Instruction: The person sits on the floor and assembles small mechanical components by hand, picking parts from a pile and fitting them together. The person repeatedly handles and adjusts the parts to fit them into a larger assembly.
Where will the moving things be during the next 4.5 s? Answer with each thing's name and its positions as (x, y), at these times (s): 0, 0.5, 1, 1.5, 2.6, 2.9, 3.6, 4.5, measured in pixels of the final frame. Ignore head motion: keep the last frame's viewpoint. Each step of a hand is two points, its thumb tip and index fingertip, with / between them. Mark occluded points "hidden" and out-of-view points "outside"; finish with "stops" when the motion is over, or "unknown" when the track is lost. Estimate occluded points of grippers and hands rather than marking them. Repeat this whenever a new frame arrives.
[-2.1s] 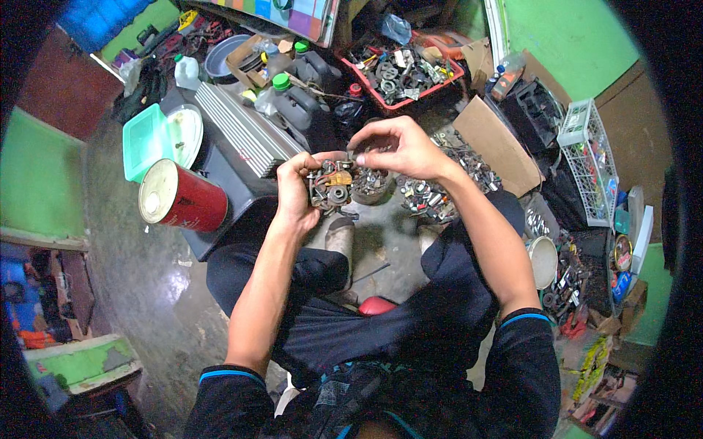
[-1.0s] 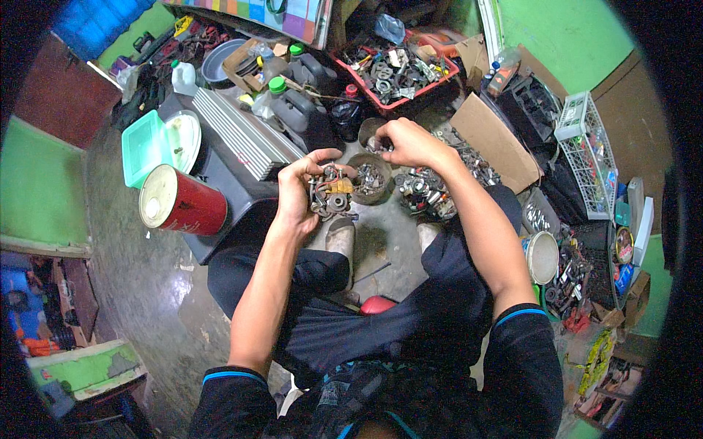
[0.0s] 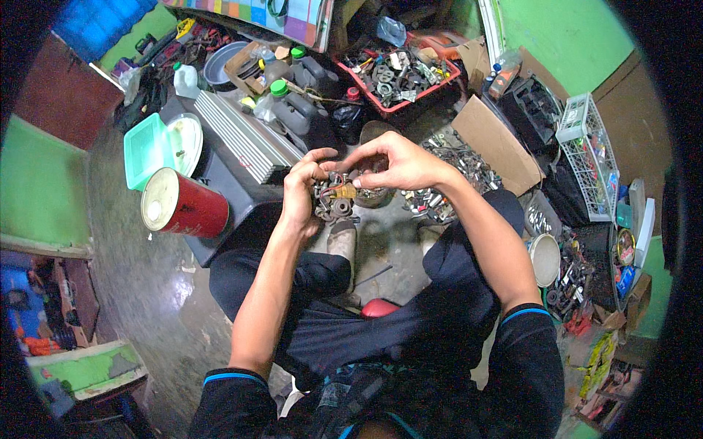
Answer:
left hand: (320, 172)/(334, 151) (325, 175)/(339, 154) (323, 176)/(339, 155) (326, 176)/(340, 162) (323, 179)/(336, 160) (327, 181)/(339, 163) (315, 173)/(338, 168) (328, 180)/(340, 170)
right hand: (358, 185)/(345, 171) (354, 186)/(351, 178) (355, 186)/(349, 176) (358, 190)/(353, 180) (355, 185)/(349, 175) (357, 184)/(355, 180) (383, 155)/(379, 143) (352, 185)/(349, 174)

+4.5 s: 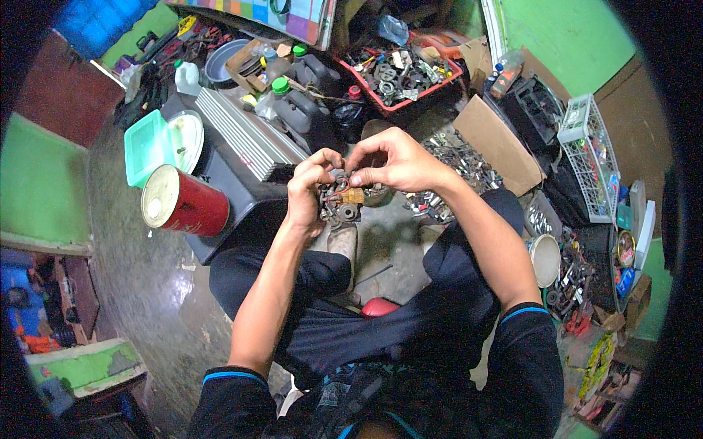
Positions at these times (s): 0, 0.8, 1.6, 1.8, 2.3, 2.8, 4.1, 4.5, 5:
handful of small metal parts with an orange piece: (342, 199) (330, 193) (333, 194) (334, 195) (334, 182) (331, 189) (331, 183) (326, 180) (328, 179)
left hand: (328, 179)/(340, 168) (316, 172)/(329, 163) (315, 172)/(329, 152) (316, 172)/(333, 148) (324, 154)/(342, 154) (322, 159)/(334, 163) (356, 172)/(352, 157) (347, 168)/(345, 159) (347, 168)/(342, 159)
right hand: (352, 183)/(349, 173) (381, 148)/(379, 135) (358, 184)/(338, 158) (362, 199)/(336, 170) (358, 175)/(350, 153) (375, 143)/(367, 128) (360, 164)/(359, 165) (367, 157)/(364, 152) (381, 143)/(372, 127)

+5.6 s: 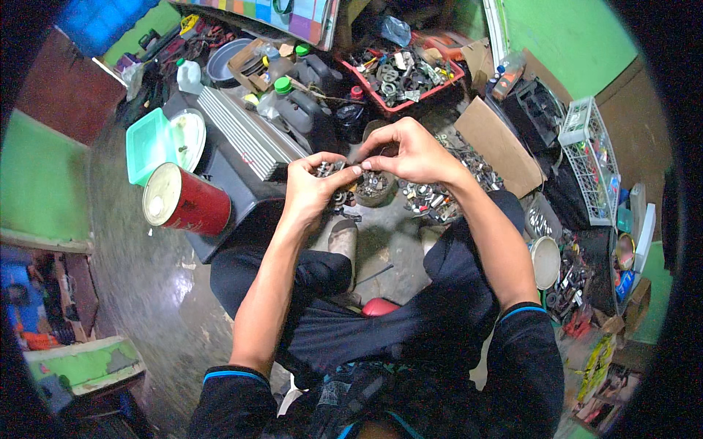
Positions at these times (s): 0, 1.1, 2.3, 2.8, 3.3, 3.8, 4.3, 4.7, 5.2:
handful of small metal parts with an orange piece: (335, 182) (332, 175) (347, 182) (347, 183) (347, 184) (325, 172) (325, 178) (326, 182) (339, 189)
left hand: (356, 171)/(349, 167) (311, 156)/(330, 151) (330, 158)/(342, 153) (330, 155)/(338, 154) (339, 158)/(341, 152) (321, 149)/(320, 145) (320, 151)/(325, 151) (313, 154)/(326, 150) (327, 164)/(337, 160)
right hand: (368, 168)/(360, 158) (356, 183)/(345, 152) (350, 171)/(349, 163) (354, 156)/(352, 148) (358, 161)/(350, 153) (389, 117)/(387, 111) (383, 138)/(379, 128) (357, 158)/(352, 143) (345, 174)/(344, 158)

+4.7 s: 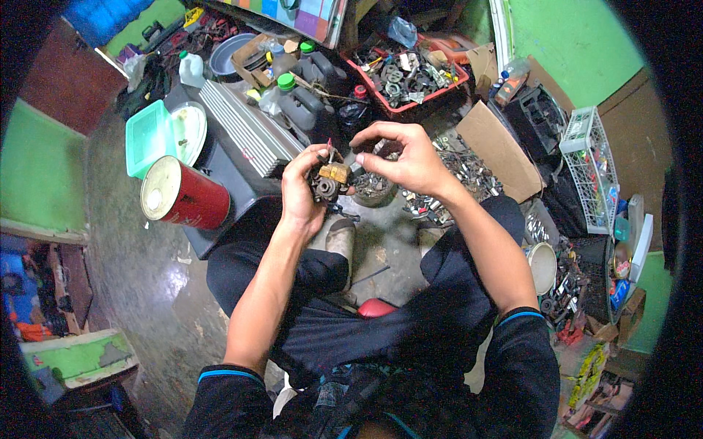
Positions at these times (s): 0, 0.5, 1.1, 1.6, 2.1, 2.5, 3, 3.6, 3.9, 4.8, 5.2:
handful of small metal parts with an orange piece: (331, 180) (344, 188) (344, 184) (326, 176) (324, 174) (333, 180) (332, 180) (331, 179) (333, 179) (331, 176) (332, 173)
left hand: (319, 151)/(333, 147) (333, 162)/(343, 158) (332, 151)/(345, 158) (307, 146)/(321, 152) (305, 154)/(329, 153) (320, 156)/(336, 157) (320, 158)/(333, 160) (323, 157)/(340, 159) (319, 159)/(337, 158) stops
right hand: (363, 157)/(359, 142) (351, 173)/(350, 157) (359, 162)/(359, 158) (383, 148)/(383, 142) (365, 160)/(362, 143) (351, 191)/(340, 164) (349, 188)/(341, 165) (355, 172)/(351, 161) (373, 138)/(370, 126) (359, 177)/(353, 158) (348, 186)/(344, 164)

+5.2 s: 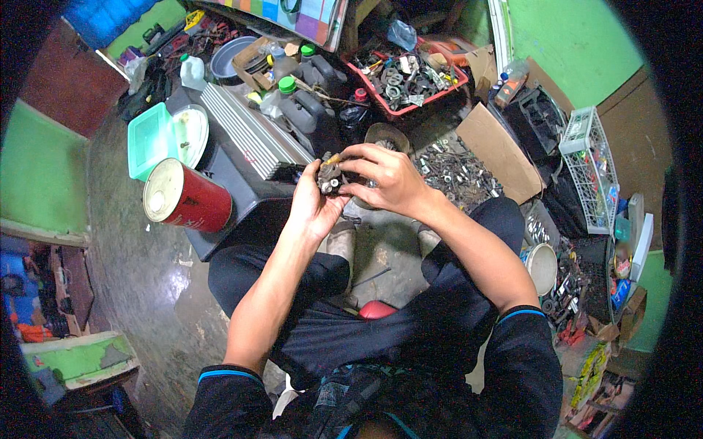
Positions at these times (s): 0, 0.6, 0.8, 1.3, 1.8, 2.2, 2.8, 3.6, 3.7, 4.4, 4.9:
handful of small metal parts with an orange piece: (332, 176) (334, 177) (326, 170) (319, 172) (312, 172) (313, 172) (295, 175) (318, 166) (324, 165) (348, 164) (354, 170)
left hand: (317, 159)/(335, 158) (317, 159)/(334, 159) (307, 156)/(325, 154) (302, 158)/(324, 154) (296, 155)/(316, 153) (294, 157)/(316, 155) (277, 160)/(302, 153) (302, 150)/(323, 145) (306, 150)/(326, 146) (329, 146)/(354, 143) (340, 152)/(359, 153)
right hand: (348, 189)/(344, 167) (360, 162)/(357, 156) (377, 133)/(375, 129) (392, 151)/(384, 144) (375, 229)/(373, 222) (377, 230)/(377, 226) (355, 224)/(350, 216) (378, 182)/(381, 173) (382, 161)/(384, 153) (372, 181)/(371, 164) (376, 182)/(366, 167)

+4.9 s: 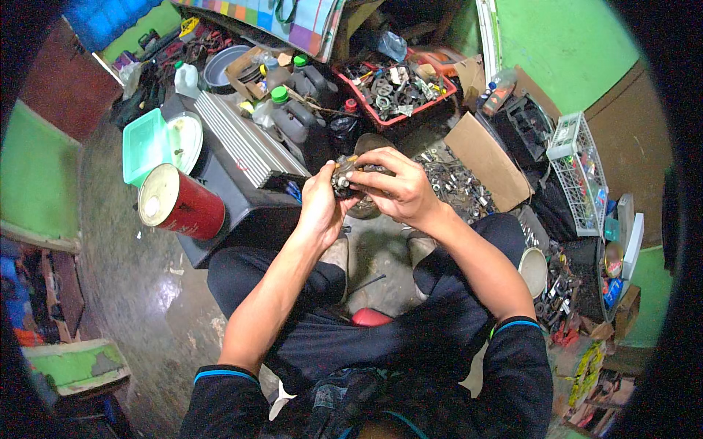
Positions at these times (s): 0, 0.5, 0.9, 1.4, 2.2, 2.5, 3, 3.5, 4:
handful of small metal parts with an orange piece: (345, 178) (346, 182) (343, 185) (343, 187) (345, 178) (327, 170) (332, 173) (334, 173) (339, 175)
left hand: (331, 161)/(349, 161) (332, 165)/(348, 167) (331, 164)/(344, 168) (330, 166)/(343, 171) (323, 163)/(342, 165) (308, 161)/(329, 155) (312, 163)/(332, 159) (314, 161)/(335, 158) (322, 159)/(340, 160)
right hand: (366, 189)/(356, 174) (364, 192)/(355, 177) (358, 197)/(352, 181) (358, 197)/(351, 182) (362, 189)/(366, 174) (374, 177)/(375, 163) (382, 162)/(378, 152) (365, 182)/(374, 178) (359, 195)/(354, 171)

